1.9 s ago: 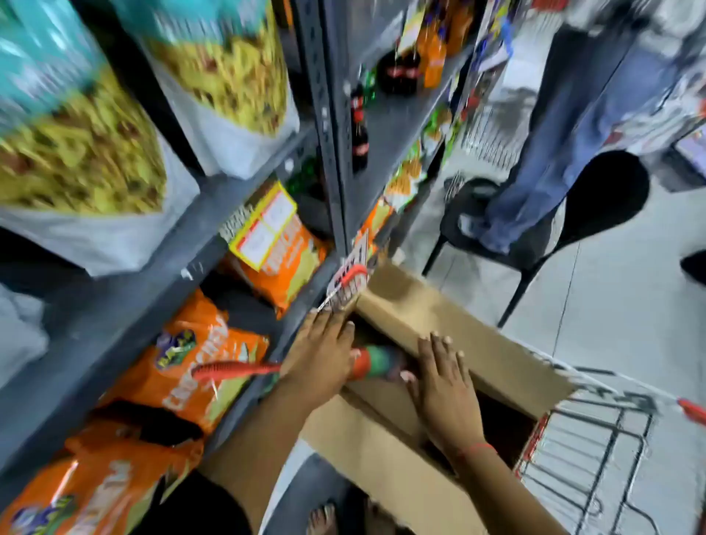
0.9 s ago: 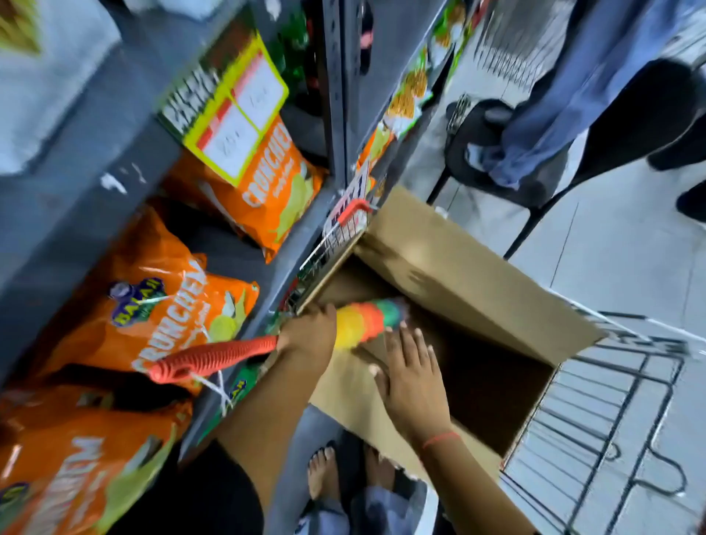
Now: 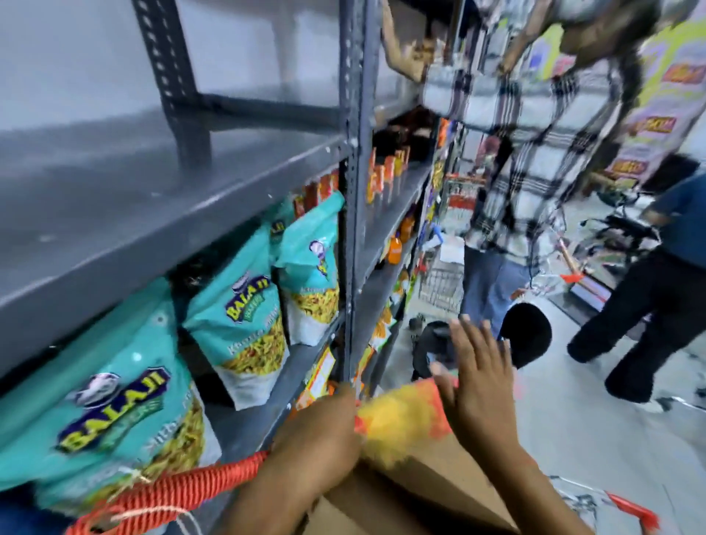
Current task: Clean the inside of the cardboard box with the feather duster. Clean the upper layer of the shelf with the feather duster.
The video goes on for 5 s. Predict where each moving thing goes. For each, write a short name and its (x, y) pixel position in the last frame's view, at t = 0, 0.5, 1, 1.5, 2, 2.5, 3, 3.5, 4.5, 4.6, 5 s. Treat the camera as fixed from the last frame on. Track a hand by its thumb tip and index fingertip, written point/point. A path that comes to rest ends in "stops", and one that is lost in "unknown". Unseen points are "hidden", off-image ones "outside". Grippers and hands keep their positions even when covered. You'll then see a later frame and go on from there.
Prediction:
rainbow feather duster with red handle: (384, 425) (346, 274) outside outside outside outside hidden hidden hidden hidden hidden
left hand: (357, 423)/(352, 406) (312, 313)/(260, 301) outside unknown
right hand: (433, 354)/(450, 323) (482, 194)/(505, 134) (161, 110)/(203, 56) (11, 108)/(76, 9) (9, 116)/(59, 12) outside/(63, 15) unknown

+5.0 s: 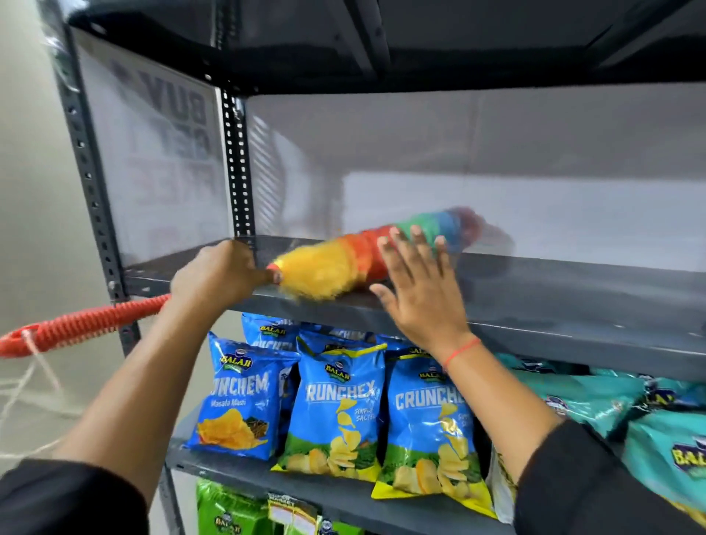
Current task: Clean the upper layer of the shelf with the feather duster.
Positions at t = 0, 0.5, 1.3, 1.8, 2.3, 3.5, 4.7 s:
rainbow feather duster with red handle: (301, 271) (241, 280) (189, 282) (127, 257) (164, 268) (317, 270) (480, 261)
left hand: (281, 275)/(241, 281) (220, 278)/(183, 293) (164, 280)/(136, 294) (113, 255)/(75, 271) (134, 270)/(100, 293) (299, 267)/(270, 273) (468, 253)/(444, 256)
right hand: (373, 280)/(386, 239) (339, 284)/(351, 240) (265, 290)/(271, 243) (249, 288)/(261, 239) (254, 283)/(267, 234) (380, 283)/(396, 241) (489, 285)/(516, 254)

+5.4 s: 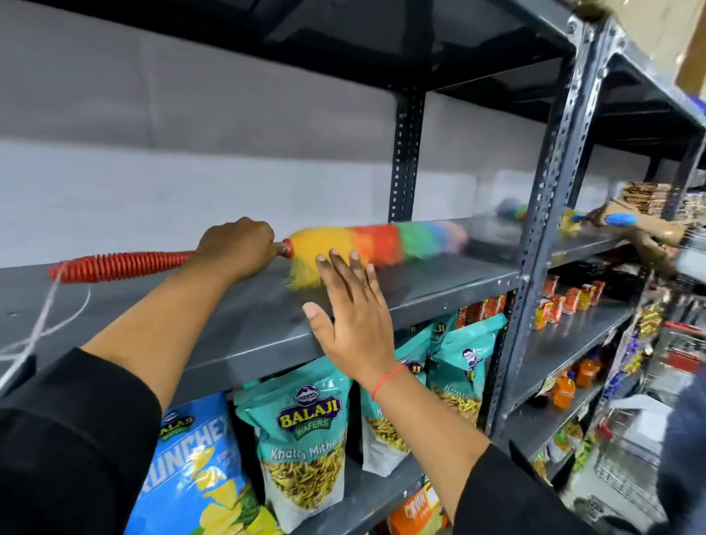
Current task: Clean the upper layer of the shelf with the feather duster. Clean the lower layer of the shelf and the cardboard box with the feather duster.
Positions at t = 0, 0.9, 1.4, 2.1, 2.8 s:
rainbow feather duster with red handle: (309, 252) (344, 272) (425, 488) outside outside
left hand: (295, 242)/(266, 256) (312, 272)/(280, 267) (401, 461)/(377, 438) outside outside
right hand: (306, 296)/(322, 258) (390, 308)/(446, 259) (465, 506)/(496, 463) outside outside

